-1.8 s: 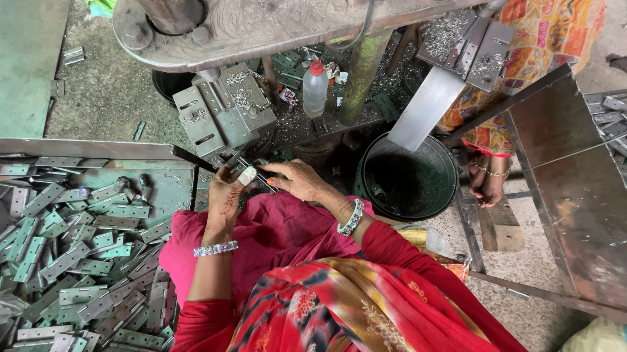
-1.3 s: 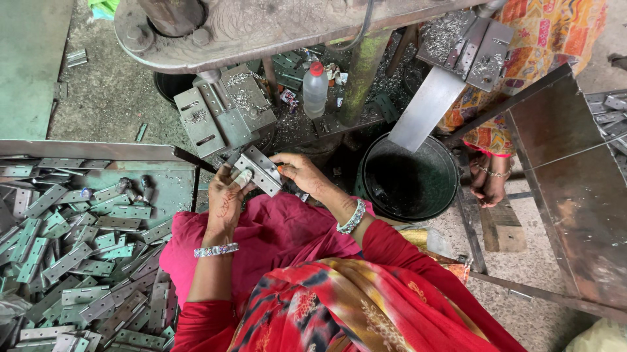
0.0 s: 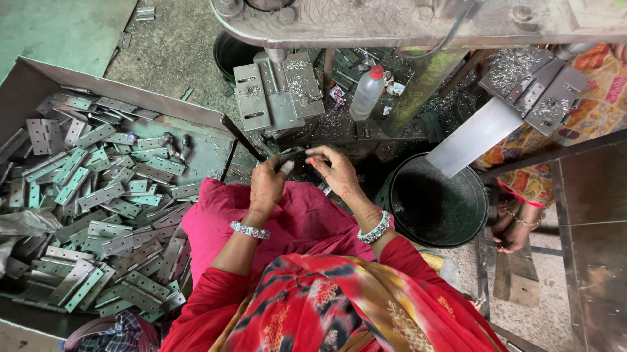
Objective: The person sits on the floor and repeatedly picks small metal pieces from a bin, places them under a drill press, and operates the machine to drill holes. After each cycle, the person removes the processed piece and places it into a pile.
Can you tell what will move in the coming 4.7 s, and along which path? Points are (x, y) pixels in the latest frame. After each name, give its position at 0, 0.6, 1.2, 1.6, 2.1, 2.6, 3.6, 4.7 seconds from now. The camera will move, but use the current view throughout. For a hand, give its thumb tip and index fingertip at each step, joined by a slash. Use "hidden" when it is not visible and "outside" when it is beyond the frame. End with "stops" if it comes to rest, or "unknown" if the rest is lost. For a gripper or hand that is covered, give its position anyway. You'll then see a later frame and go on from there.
steel butt hinge: (291, 156) (293, 156) (285, 144) (280, 112) (278, 102) (278, 100) (273, 84) (278, 96)
left hand: (291, 164)/(285, 160) (292, 166)/(282, 162) (279, 147)/(274, 139) (295, 139)/(289, 118) (292, 116)/(277, 106) (291, 115)/(279, 101) (280, 100)/(274, 83) (295, 106)/(283, 102)
right hand: (311, 160)/(309, 153) (314, 159)/(310, 155) (316, 159)/(319, 150) (316, 165)/(323, 151) (319, 185)/(326, 152) (322, 186)/(334, 164) (320, 184)/(332, 166) (304, 159)/(317, 154)

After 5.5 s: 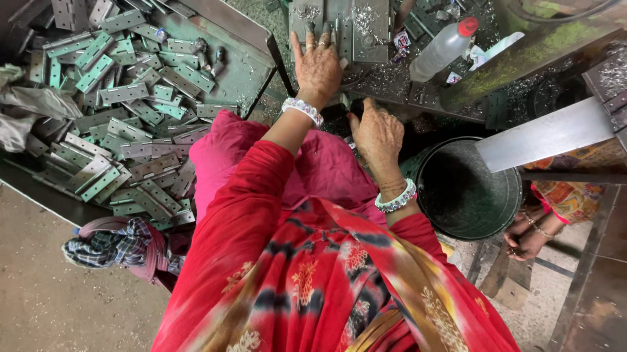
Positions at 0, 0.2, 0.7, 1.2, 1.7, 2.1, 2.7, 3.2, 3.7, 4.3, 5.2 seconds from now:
steel butt hinge: (330, 41) (332, 35) (332, 28) (333, 16) (333, 7) (307, 43) (259, 61) (224, 75) stops
steel butt hinge: hidden hidden hidden hidden hidden hidden hidden hidden (283, 82) (350, 95) (341, 40)
bent metal lever handle: (346, 101) (347, 101) (347, 110) (347, 109) (349, 118) (356, 105) (338, 104) (340, 104) (343, 99) stops
left hand: (348, 61)/(336, 35) (335, 63)/(334, 40) (333, 57)/(332, 32) (339, 38)/(330, 17) (338, 37)/(334, 11) (327, 52)/(320, 32) (201, 83)/(150, 63) (203, 87)/(199, 86) (277, 87)/(280, 73) (336, 95)/(337, 89) (343, 68)/(337, 59)
right hand: (349, 117)/(367, 109) (350, 119)/(367, 111) (350, 141)/(371, 127) (350, 143)/(370, 130) (348, 141)/(368, 125) (361, 131)/(381, 111) (335, 122)/(352, 114) (339, 120)/(356, 111) (333, 116)/(350, 85) (360, 108)/(364, 87) (350, 117)/(367, 98)

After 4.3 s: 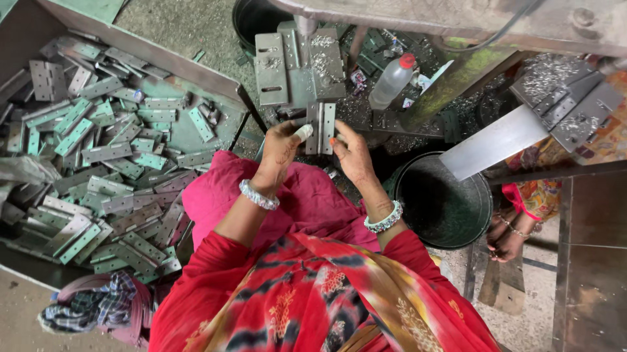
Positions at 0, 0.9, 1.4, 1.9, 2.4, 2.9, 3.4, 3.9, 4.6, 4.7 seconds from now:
steel butt hinge: (320, 128) (306, 82) (300, 70) (299, 76) (299, 76) (294, 65) (284, 59) (294, 97) (303, 96) (298, 95)
bent metal lever handle: (316, 133) (318, 134) (321, 147) (321, 154) (322, 155) (321, 153) (315, 152) (308, 135) (312, 136) (313, 137)
left hand: (308, 130)/(308, 124) (310, 106)/(304, 99) (310, 99)/(301, 91) (304, 105)/(297, 93) (304, 99)/(299, 82) (297, 91)/(291, 71) (295, 78)/(289, 65) (288, 103)/(275, 93) (298, 108)/(287, 95) (289, 101)/(283, 87)
right hand: (330, 139)/(332, 120) (323, 148)/(336, 129) (324, 173)/(342, 150) (322, 176)/(340, 160) (322, 176)/(339, 159) (321, 173)/(339, 157) (313, 172)/(330, 158) (306, 148)/(320, 140) (312, 148)/(326, 140) (314, 149)/(329, 140)

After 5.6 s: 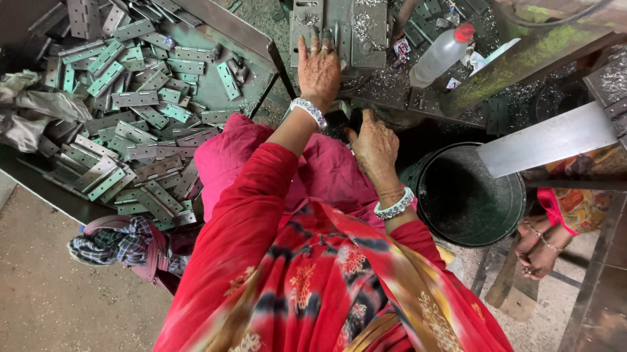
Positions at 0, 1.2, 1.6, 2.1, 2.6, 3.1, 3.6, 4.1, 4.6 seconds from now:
steel butt hinge: (333, 43) (335, 29) (336, 28) (336, 21) (337, 18) hidden hidden hidden hidden
bent metal lever handle: (347, 110) (348, 125) (348, 127) (348, 127) (351, 126) (348, 105) (341, 103) stops
left hand: (342, 61)/(331, 42) (341, 56)/(329, 32) (341, 57)/(334, 35) (333, 61)/(335, 32) (346, 39)/(340, 19) (228, 123)/(214, 95) (222, 129)/(219, 105) (219, 118)/(211, 111) (231, 90)/(222, 82)
right hand: (348, 132)/(367, 113) (345, 149)/(368, 137) (346, 151)/(369, 137) (345, 150)/(368, 136) (350, 154)/(371, 138) (347, 113)/(361, 99) (338, 116)/(353, 107) (336, 115)/(351, 105) (336, 113)/(350, 98)

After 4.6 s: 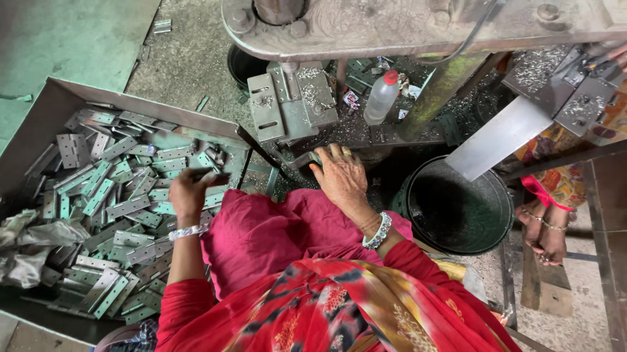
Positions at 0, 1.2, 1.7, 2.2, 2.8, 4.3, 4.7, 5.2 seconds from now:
steel butt hinge: (204, 175) (323, 141) (292, 120) (294, 129) (293, 113) (247, 120) (217, 156) hidden
bent metal lever handle: (315, 157) hidden (317, 159) (318, 161) (314, 158) (337, 154) (333, 162) (325, 163)
left hand: (214, 174)/(205, 169) (340, 186)/(328, 149) (301, 147)/(301, 122) (306, 143)/(292, 131) (304, 132)/(291, 120) (247, 120)/(242, 118) (232, 166)/(209, 161) (209, 179)/(196, 172)
right hand: (311, 167)/(319, 151) (337, 146)/(328, 141) (324, 165)/(328, 150) (320, 182)/(331, 156) (323, 183)/(328, 148) (349, 176)/(357, 148) (345, 186)/(357, 164) (332, 183)/(345, 168)

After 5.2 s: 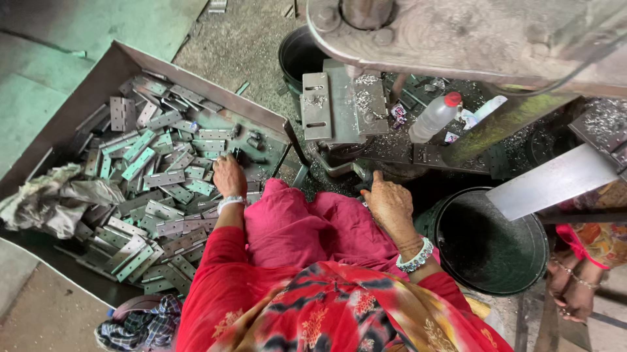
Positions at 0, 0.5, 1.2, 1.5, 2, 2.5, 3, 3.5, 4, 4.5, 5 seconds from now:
steel butt hinge: hidden hidden (212, 139) (262, 142) (327, 163) (332, 176) (329, 172) (328, 170) (335, 171) (350, 174) (333, 151)
bent metal lever handle: (360, 171) (353, 171) (348, 173) (347, 167) hidden hidden hidden hidden hidden hidden (346, 172)
left hand: (241, 165)/(230, 156) (238, 168)/(230, 163) (225, 148)/(206, 132) (262, 146)/(261, 134) (322, 176)/(323, 165) (327, 178)/(325, 166) (328, 182)/(328, 171) (329, 178)/(331, 169) (324, 176)/(328, 166) (351, 207)/(347, 163) (324, 162)/(322, 149)
right hand: (363, 193)/(378, 180) (352, 191)/(369, 181) (344, 191)/(360, 172) (332, 186)/(348, 159) (329, 186)/(339, 162) (334, 184)/(334, 165) (335, 192)/(339, 169) (333, 188)/(343, 170) (346, 178)/(344, 168) (353, 179)/(354, 171) (352, 194)/(364, 173)

